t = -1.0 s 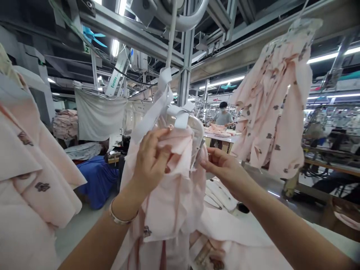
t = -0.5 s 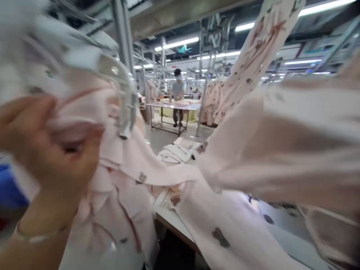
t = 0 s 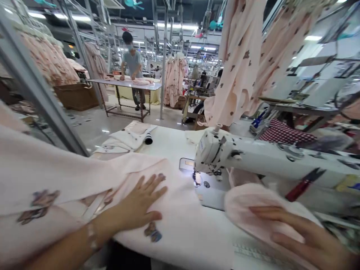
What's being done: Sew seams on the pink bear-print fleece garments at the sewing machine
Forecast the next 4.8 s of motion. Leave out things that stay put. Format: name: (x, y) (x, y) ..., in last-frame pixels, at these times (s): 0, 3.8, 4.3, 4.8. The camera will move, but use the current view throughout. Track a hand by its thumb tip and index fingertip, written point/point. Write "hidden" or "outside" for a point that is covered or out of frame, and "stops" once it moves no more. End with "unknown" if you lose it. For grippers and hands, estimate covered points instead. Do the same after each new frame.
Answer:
pink bear-print fleece garment: (149, 210) (169, 185) (169, 184) (165, 182)
rounded pink fleece piece with bear print: (267, 214) (260, 211) stops
left hand: (161, 213)/(168, 187) (206, 242)/(203, 229) (200, 209)/(198, 198) (188, 184)/(191, 175)

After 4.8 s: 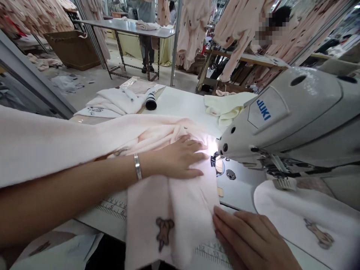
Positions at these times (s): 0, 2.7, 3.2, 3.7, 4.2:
pink bear-print fleece garment: (166, 180) (162, 173) (158, 176) (166, 180) (175, 144)
left hand: (204, 174)/(209, 160) (218, 203)/(218, 174) (212, 210)/(210, 184) (208, 180)/(207, 164) (207, 138)/(212, 129)

